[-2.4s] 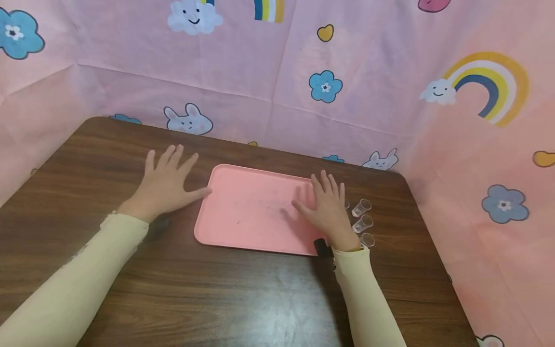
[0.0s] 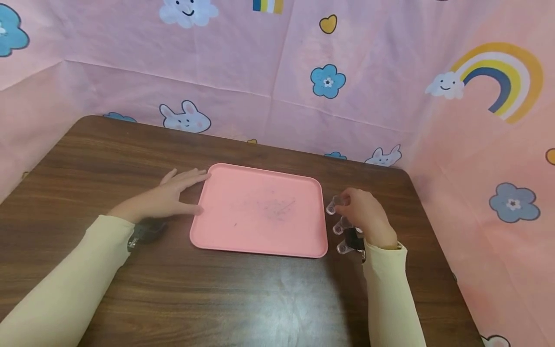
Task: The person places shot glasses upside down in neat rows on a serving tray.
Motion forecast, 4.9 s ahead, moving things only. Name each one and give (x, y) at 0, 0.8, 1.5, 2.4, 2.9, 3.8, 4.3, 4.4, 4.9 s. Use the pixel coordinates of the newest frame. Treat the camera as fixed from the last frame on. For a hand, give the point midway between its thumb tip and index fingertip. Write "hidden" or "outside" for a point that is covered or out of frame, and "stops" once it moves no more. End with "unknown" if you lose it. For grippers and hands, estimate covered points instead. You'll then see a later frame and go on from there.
clear shot glass: (334, 205) (328, 203) (328, 202) (312, 193) (308, 195) (305, 197) (307, 197) (306, 198) (303, 200)
right hand: (330, 204) (323, 202) (322, 203) (301, 194) (294, 193) stops

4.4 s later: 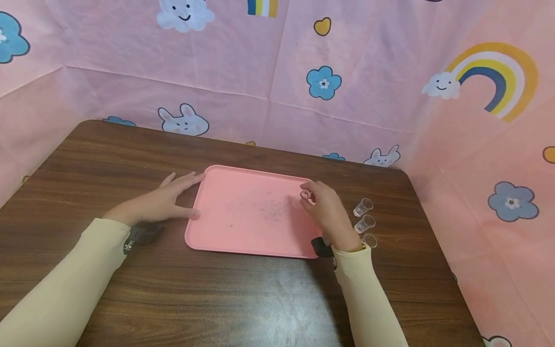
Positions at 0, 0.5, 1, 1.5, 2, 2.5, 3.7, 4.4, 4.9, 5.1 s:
clear shot glass: (363, 207) (363, 207) (363, 207) (361, 208) (362, 207) (348, 196) (314, 198) (308, 200) (305, 208) (302, 206)
right hand: (292, 196) (292, 196) (355, 192) (356, 203) (355, 205) (342, 197) (308, 195) (299, 200) (290, 211) (289, 208)

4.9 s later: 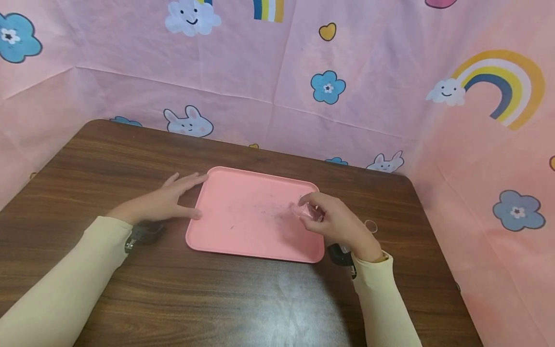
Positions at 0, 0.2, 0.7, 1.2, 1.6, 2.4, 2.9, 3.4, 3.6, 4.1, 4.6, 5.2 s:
clear shot glass: (307, 211) (304, 210) (304, 210) (309, 207) (304, 218) (300, 224) stops
clear shot glass: (370, 227) (370, 227) (370, 227) (370, 227) (370, 227) (370, 227) (370, 227) (370, 231) (371, 231) (371, 219) (347, 195) (324, 186)
right hand: (292, 213) (291, 211) (294, 214) (298, 207) (296, 219) (325, 204) (359, 220) (356, 228) (357, 229) (356, 216) (334, 193) (311, 185)

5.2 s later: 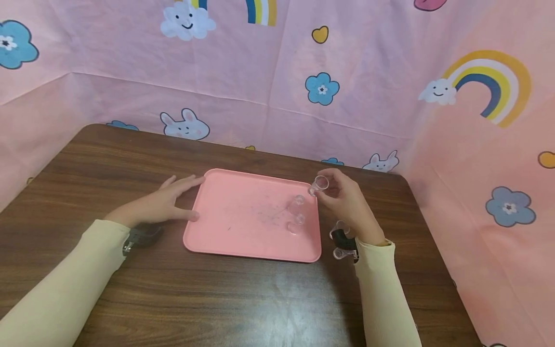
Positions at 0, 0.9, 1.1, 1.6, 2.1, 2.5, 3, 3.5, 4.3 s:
clear shot glass: (318, 185) (311, 180) (313, 176) (314, 177) (310, 175) (313, 178) (302, 184) (296, 189) (296, 189)
right hand: (306, 185) (302, 180) (305, 178) (304, 178) (306, 172) (306, 174) (294, 180) (291, 181) (333, 218)

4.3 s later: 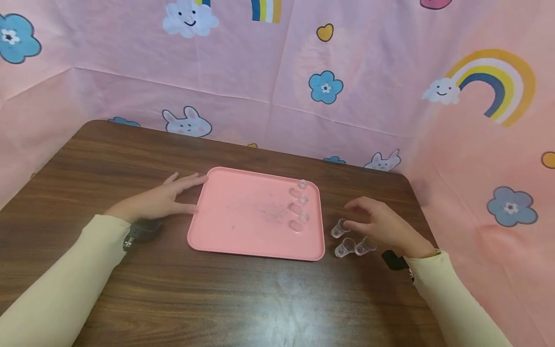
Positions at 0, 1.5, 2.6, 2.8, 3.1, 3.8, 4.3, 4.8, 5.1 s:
clear shot glass: (340, 228) (337, 208) (276, 194) (266, 192) (245, 194) (251, 195) (251, 202) (236, 204) (232, 211)
right hand: (336, 216) (329, 210) (269, 193) (259, 192) (239, 194) (234, 198) (232, 203) (224, 201) (220, 207)

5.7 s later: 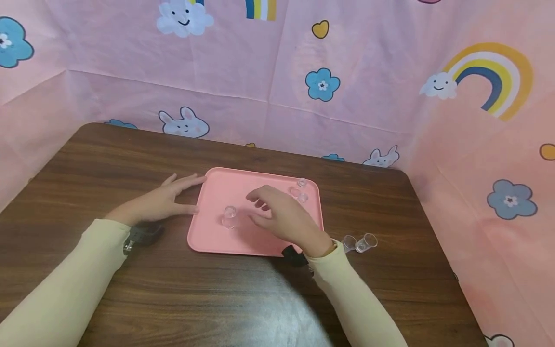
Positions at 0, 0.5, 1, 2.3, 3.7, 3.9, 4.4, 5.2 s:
clear shot glass: (348, 244) (348, 244) (345, 245) (336, 229) (291, 194) (290, 194) (285, 194) (254, 182)
right hand: (240, 208) (325, 226) (337, 246) (328, 232) (282, 197) (281, 197) (275, 196) (241, 183)

